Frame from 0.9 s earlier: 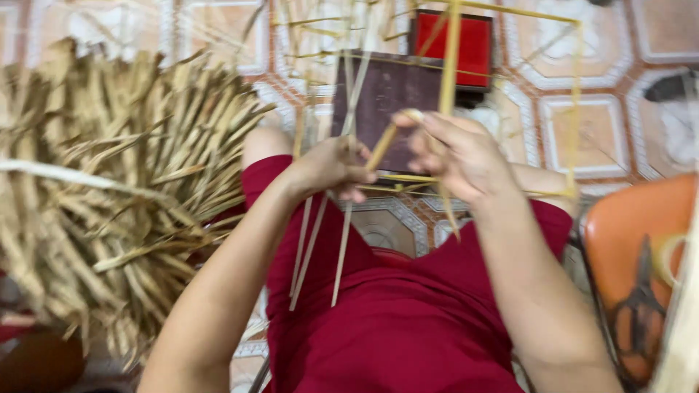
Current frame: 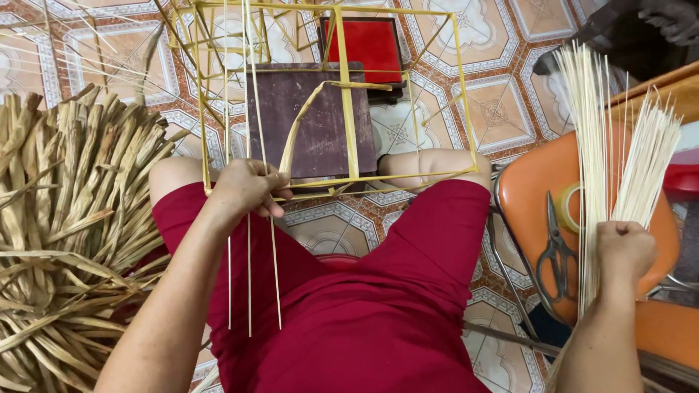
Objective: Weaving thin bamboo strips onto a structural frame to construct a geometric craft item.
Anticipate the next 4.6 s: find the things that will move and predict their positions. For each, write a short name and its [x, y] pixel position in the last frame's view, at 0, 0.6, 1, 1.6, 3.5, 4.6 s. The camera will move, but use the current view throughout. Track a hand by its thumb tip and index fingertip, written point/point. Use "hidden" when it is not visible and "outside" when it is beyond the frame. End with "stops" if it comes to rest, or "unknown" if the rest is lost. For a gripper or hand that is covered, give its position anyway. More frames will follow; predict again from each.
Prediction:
yellow wire box frame: [333, 98] [332, 103] [330, 101] [333, 105] [301, 94] [320, 83]
flat dried fiber strip: [311, 96] [309, 100] [307, 99] [304, 105] [279, 89] [290, 86]
thin bamboo strip: hidden [627, 257] [634, 158] hidden hidden [348, 62]
small bunch of thin bamboo strips: [251, 164] [249, 168] [247, 169] [255, 172] [231, 159] [245, 138]
left hand: [284, 176]/[285, 186] [284, 176]/[284, 186] [283, 175]/[283, 185] [287, 175]/[289, 184] [299, 141]/[322, 122] [284, 159]/[283, 168]
right hand: [603, 230]/[605, 231] [632, 245]/[636, 245] [654, 251]/[655, 250] [618, 198]/[592, 203] [516, 194]/[494, 177] outside

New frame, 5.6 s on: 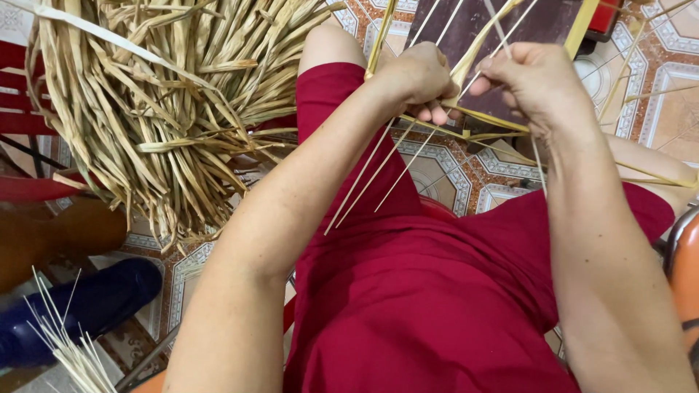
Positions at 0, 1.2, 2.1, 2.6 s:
yellow wire box frame: [552, 60] [554, 60] [581, 40] [587, 42]
flat dried fiber strip: [486, 33] [521, 26] [470, 128] [556, 54]
thin bamboo strip: [459, 98] [449, 111] [461, 105] [464, 104]
thin bamboo strip: [522, 93] [514, 59] [502, 103] [572, 151]
small bunch of thin bamboo strips: [415, 82] [410, 93] [427, 83] [432, 82]
left hand: [449, 89]/[449, 97] [450, 90]/[450, 100] [464, 93]/[465, 102] [475, 109]/[465, 108]
right hand: [483, 70]/[480, 75] [505, 85]/[498, 84] [475, 134]/[467, 139] [589, 99]/[555, 90]

